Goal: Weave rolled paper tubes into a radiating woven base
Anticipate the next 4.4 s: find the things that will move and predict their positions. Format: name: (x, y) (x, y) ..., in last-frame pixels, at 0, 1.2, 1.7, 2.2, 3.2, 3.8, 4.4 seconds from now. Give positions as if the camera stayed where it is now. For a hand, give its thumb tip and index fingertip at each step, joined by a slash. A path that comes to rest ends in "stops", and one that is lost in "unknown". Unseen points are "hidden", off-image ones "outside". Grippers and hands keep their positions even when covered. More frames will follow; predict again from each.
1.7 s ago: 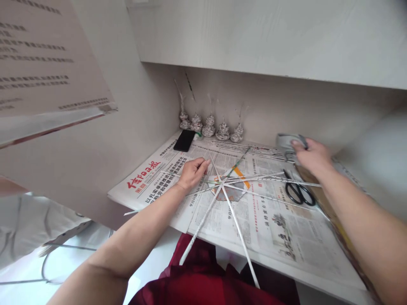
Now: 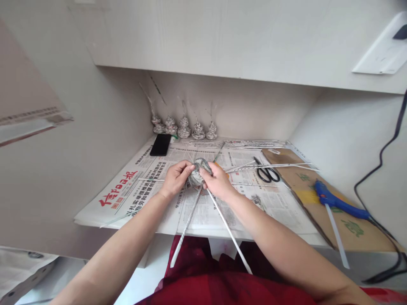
crumpled gray cloth: (199, 171) hidden hidden (280, 154) stops
left hand: (196, 167)/(192, 173) (188, 162)/(188, 171) (192, 165)/(192, 169) (189, 164)/(188, 170) (196, 172)/(199, 171) (210, 183)/(212, 180) (209, 185)/(207, 188)

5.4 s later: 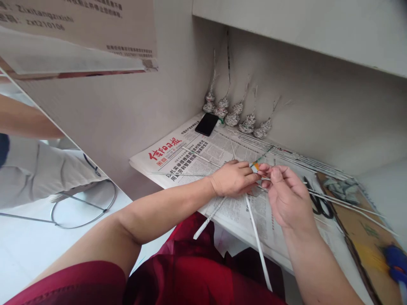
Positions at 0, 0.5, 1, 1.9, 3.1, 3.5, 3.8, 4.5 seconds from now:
radiating paper tube woven base: (242, 176) (243, 177) (245, 177) (245, 177) (251, 180) (244, 178) stops
left hand: (257, 187)/(257, 177) (264, 198)/(256, 195) (118, 83)/(118, 95) (217, 241)/(209, 244) (209, 201)/(212, 195) (232, 202)/(236, 197) (227, 202)/(231, 195) (221, 195)/(221, 196)
right hand: (274, 168)/(270, 171) (311, 178)/(309, 182) (332, 207)/(325, 209) (279, 221)/(269, 223) (277, 183)/(273, 185) (276, 180)/(273, 182) (294, 180)/(293, 182) (286, 228)/(296, 251)

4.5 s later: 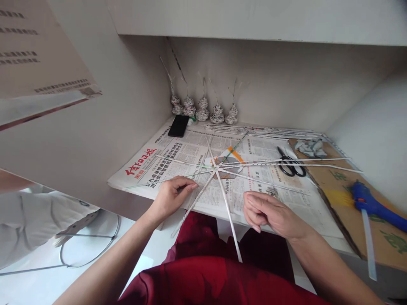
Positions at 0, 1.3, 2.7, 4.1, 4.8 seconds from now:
left hand: (194, 187)/(197, 188) (194, 173)/(197, 175) (244, 198)/(237, 201) (143, 177)/(145, 161) (211, 163)/(211, 160)
right hand: (249, 197)/(260, 213) (262, 200)/(268, 216) (249, 199)/(242, 196) (270, 170)/(272, 166) (262, 162)/(264, 160)

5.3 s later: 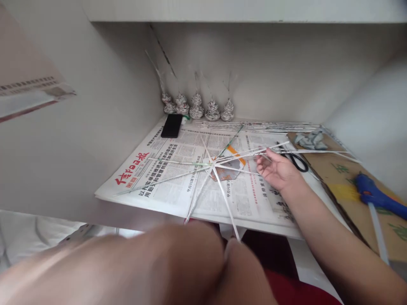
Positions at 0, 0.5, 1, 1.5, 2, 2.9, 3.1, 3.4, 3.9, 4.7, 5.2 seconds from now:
radiating paper tube woven base: (213, 164) (208, 164) (219, 160) (223, 160) (221, 159) (220, 158) (219, 158) (221, 160) stops
right hand: (265, 151)/(264, 151) (264, 137)/(263, 136) (273, 122)/(271, 120) (263, 140)/(264, 138) (251, 147)/(251, 150) (246, 150)/(247, 147) (245, 152)/(244, 148) (238, 155)/(237, 148) (237, 157)/(234, 156) (229, 165)/(228, 163) (229, 163)/(229, 160)

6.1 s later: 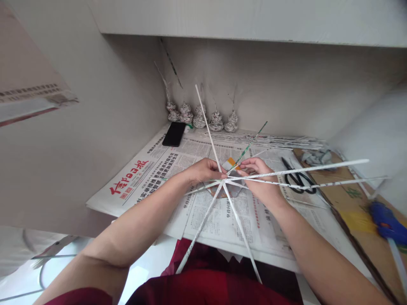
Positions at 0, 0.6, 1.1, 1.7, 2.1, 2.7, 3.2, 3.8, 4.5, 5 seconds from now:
right hand: (239, 170)/(242, 163) (238, 180)/(236, 163) (240, 167)/(239, 164) (240, 164)/(241, 171) (258, 157)/(262, 158) (272, 146)/(261, 144) (269, 148)/(277, 156) (273, 152)/(283, 149) (230, 184)/(228, 180) (231, 181)/(227, 178)

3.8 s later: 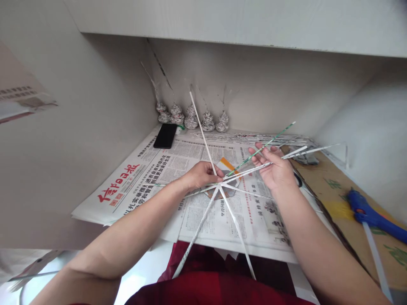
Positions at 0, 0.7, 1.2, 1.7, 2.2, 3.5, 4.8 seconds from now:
radiating paper tube woven base: (219, 184) (218, 179) (218, 178) (217, 173) (217, 168) (223, 171) (224, 177)
left hand: (226, 181)/(224, 178) (223, 175)/(222, 172) (221, 175)/(222, 173) (219, 170)/(220, 166) (220, 164)/(218, 161) (224, 170)/(224, 166) (226, 175)/(227, 173)
right hand: (261, 150)/(270, 147) (223, 183)/(220, 179) (224, 180)/(220, 177) (230, 173)/(231, 168) (221, 170)/(219, 171) (223, 172)/(224, 171) (226, 177)/(226, 175)

